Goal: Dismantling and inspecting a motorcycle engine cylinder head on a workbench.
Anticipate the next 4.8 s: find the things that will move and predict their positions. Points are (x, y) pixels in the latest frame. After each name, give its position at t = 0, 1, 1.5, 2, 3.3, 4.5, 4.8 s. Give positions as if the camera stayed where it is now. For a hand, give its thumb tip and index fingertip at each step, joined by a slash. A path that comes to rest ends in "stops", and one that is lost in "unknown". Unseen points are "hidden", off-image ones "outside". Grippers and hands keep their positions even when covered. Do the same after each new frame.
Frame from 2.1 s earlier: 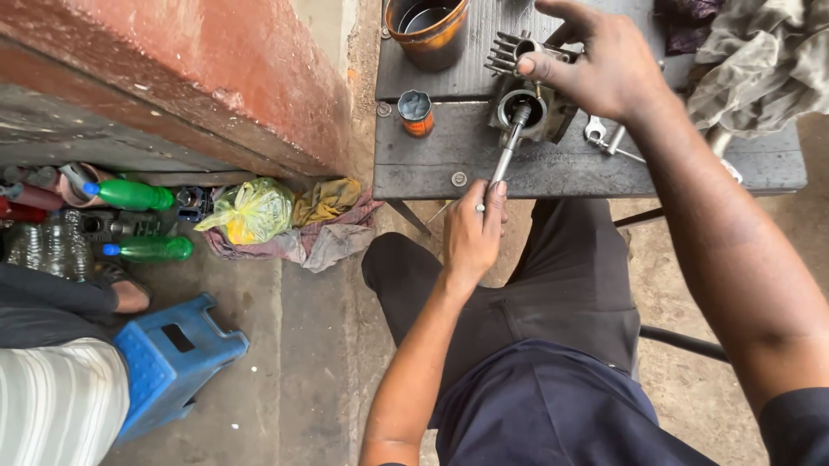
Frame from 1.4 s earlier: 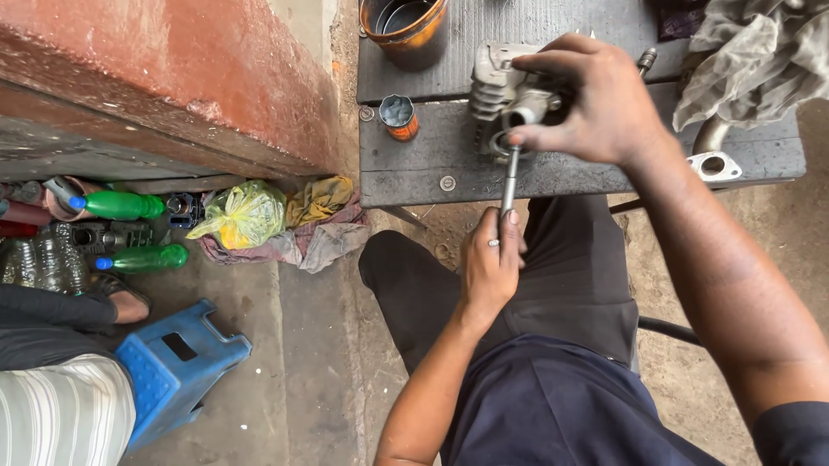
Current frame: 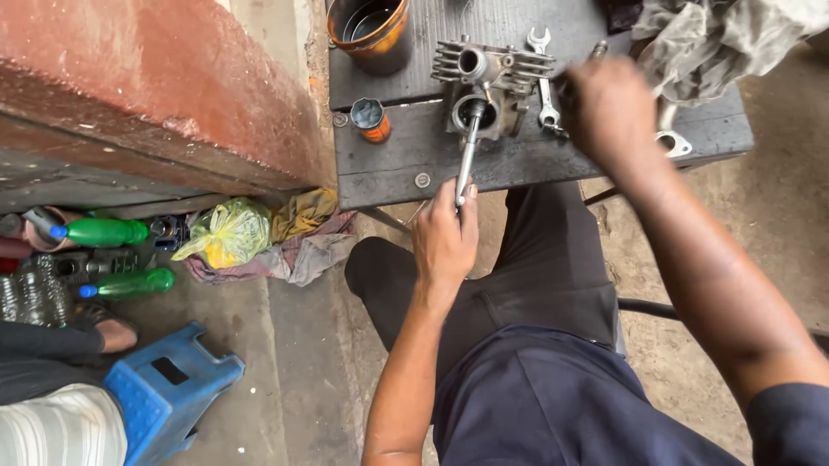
finned metal cylinder head: (490, 85) (490, 85) (490, 85) (490, 85) (452, 102) (525, 91) (525, 91)
silver T-handle socket wrench: (468, 158) (464, 158) (467, 158) (463, 156) (462, 163) (480, 176) (487, 177)
silver open-ended spanner: (544, 80) (544, 80) (522, 117) (508, 164) (428, 69) (436, 77) (438, 78)
dark T-handle socket wrench: (583, 84) (585, 109) stops
left hand: (474, 191)/(468, 182) (472, 190)/(465, 180) (471, 190)/(464, 180) (467, 186)/(468, 182) (452, 206)/(436, 181) (503, 226)/(499, 213) (518, 214)/(509, 234)
right hand: (568, 92)/(575, 78) (526, 190)/(542, 123) (516, 196)/(518, 139) (513, 202)/(512, 188) (443, 78)/(453, 58) (431, 81)/(439, 62) (425, 94)/(429, 77)

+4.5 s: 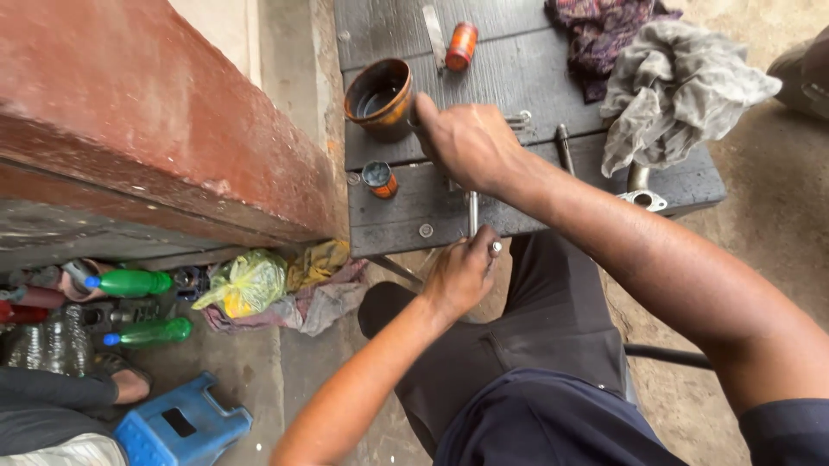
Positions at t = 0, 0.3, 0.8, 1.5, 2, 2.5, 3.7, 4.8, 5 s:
finned metal cylinder head: (499, 136) (499, 136) (499, 136) (475, 148) (473, 147) (476, 151) (463, 157) stops
silver T-handle socket wrench: (473, 211) (479, 212) (466, 189) (471, 212) (467, 212) (475, 210) (465, 229) (460, 225) (461, 222)
silver open-ended spanner: (433, 126) (432, 129) (477, 161) (534, 200) stops
left hand: (495, 256)/(491, 244) (507, 244)/(501, 263) (489, 225)/(486, 235) (487, 254)/(490, 262) (409, 233)/(433, 240) (495, 239)/(464, 215) (447, 235)/(472, 251) (451, 278)/(441, 259) (490, 295)/(480, 271)
right hand: (428, 131)/(435, 116) (423, 141)/(426, 128) (508, 171)/(506, 157) (485, 178)/(494, 86) (481, 159)/(497, 109) (493, 164)/(503, 111) (484, 186)/(479, 104) (488, 164)/(469, 85) (471, 172)/(473, 94)

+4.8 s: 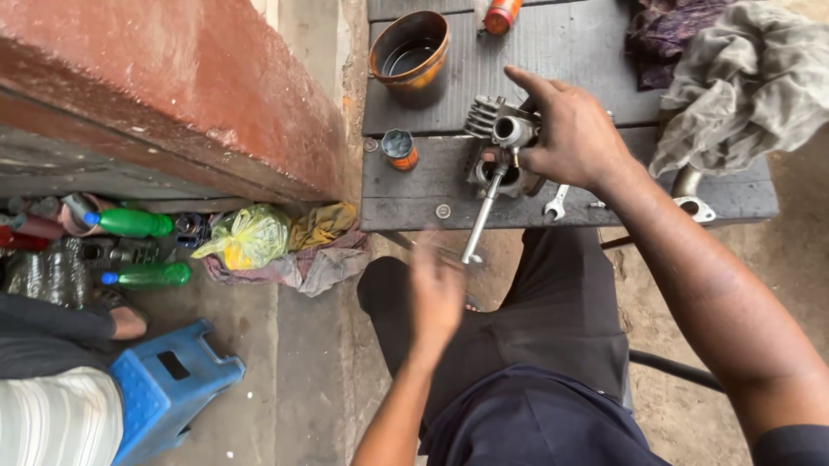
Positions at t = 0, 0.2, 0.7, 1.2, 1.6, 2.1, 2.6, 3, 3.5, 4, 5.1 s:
left hand: (467, 273)/(458, 251) (507, 296)/(499, 270) (470, 276)/(467, 264) (494, 285)/(485, 272) (449, 256)/(452, 251) (498, 304)/(500, 279) (453, 269)/(453, 234) (446, 268)/(445, 239) (507, 297)/(502, 273) (442, 265)/(433, 224) (463, 273)/(458, 243)
right hand: (521, 156)/(512, 66) (502, 163)/(515, 77) (501, 151)/(521, 77) (499, 152)/(520, 84) (500, 153)/(522, 86) (526, 151)/(525, 62) (502, 157)/(527, 75) (511, 153)/(526, 77) (506, 154)/(521, 82) (496, 159)/(517, 86) (499, 150)/(521, 81)

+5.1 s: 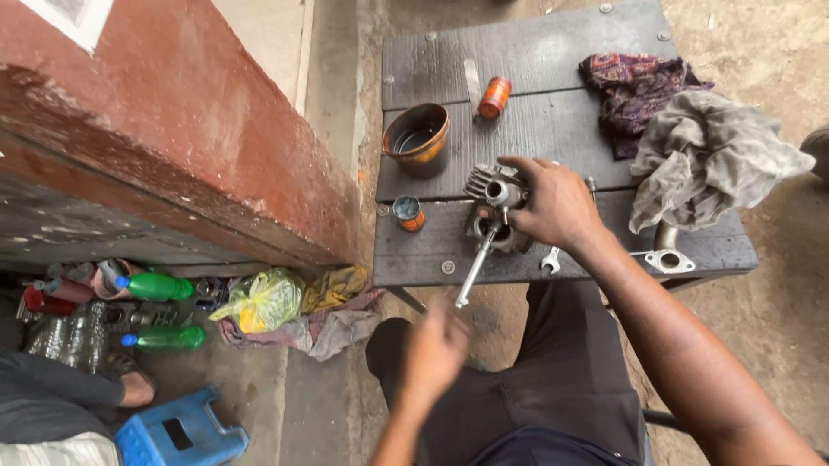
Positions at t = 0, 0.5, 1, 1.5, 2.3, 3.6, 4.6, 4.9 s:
left hand: (462, 321)/(457, 294) (486, 338)/(481, 297) (455, 321)/(447, 289) (511, 360)/(499, 349) (450, 320)/(424, 274) (521, 367)/(511, 325) (504, 360)/(501, 330) (469, 328)/(468, 324)
right hand: (489, 213)/(505, 157) (495, 215)/(507, 156) (500, 213)/(507, 159) (495, 216)/(506, 164) (497, 219)/(502, 160) (507, 217)/(502, 157) (502, 218)/(501, 161) (506, 213)/(502, 158)

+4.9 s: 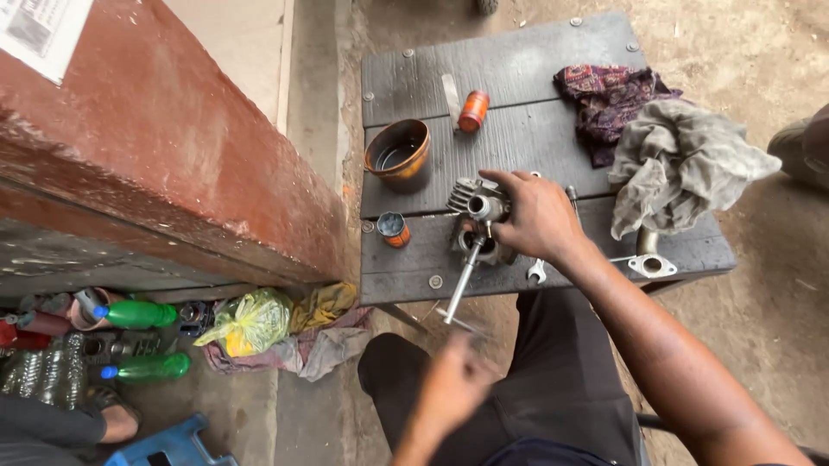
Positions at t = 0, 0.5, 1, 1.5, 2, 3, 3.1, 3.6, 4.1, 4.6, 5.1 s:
left hand: (460, 339)/(458, 335) (472, 354)/(466, 349) (477, 357)/(471, 338) (478, 362)/(463, 307) (468, 356)/(458, 328) (465, 351)/(449, 326) (519, 385)/(502, 325) (419, 315)/(403, 281) (495, 370)/(489, 333) (418, 313)/(406, 281) (481, 362)/(478, 329)
right hand: (490, 222)/(484, 167) (487, 227)/(491, 155) (495, 220)/(488, 155) (473, 230)/(485, 164) (497, 221)/(487, 159) (492, 221)/(483, 167) (489, 225)/(482, 171) (489, 222)/(482, 165) (484, 221)/(483, 162) (472, 228)/(479, 171) (485, 221)/(480, 163)

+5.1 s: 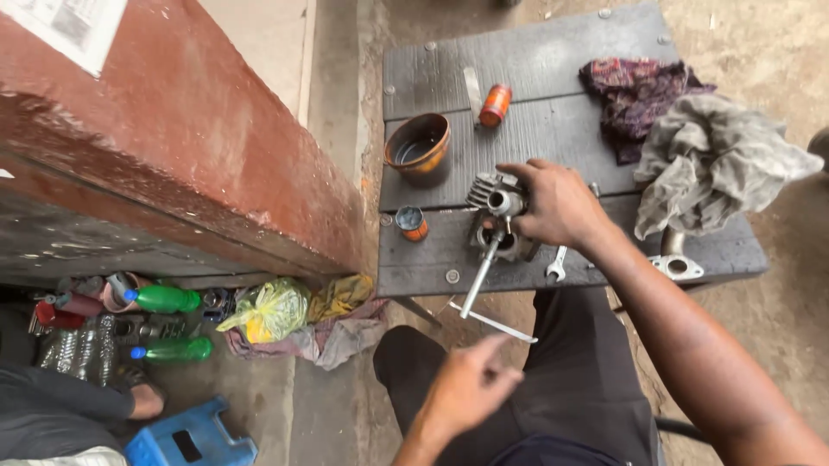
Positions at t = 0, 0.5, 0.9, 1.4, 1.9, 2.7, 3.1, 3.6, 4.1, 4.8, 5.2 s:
left hand: (496, 360)/(494, 327) (481, 342)/(464, 304) (450, 317)/(449, 304) (510, 368)/(504, 315) (441, 313)/(427, 281) (494, 363)/(493, 326) (526, 384)/(523, 332) (443, 316)/(433, 283) (522, 379)/(513, 338) (505, 369)/(500, 329) (495, 355)/(485, 346)

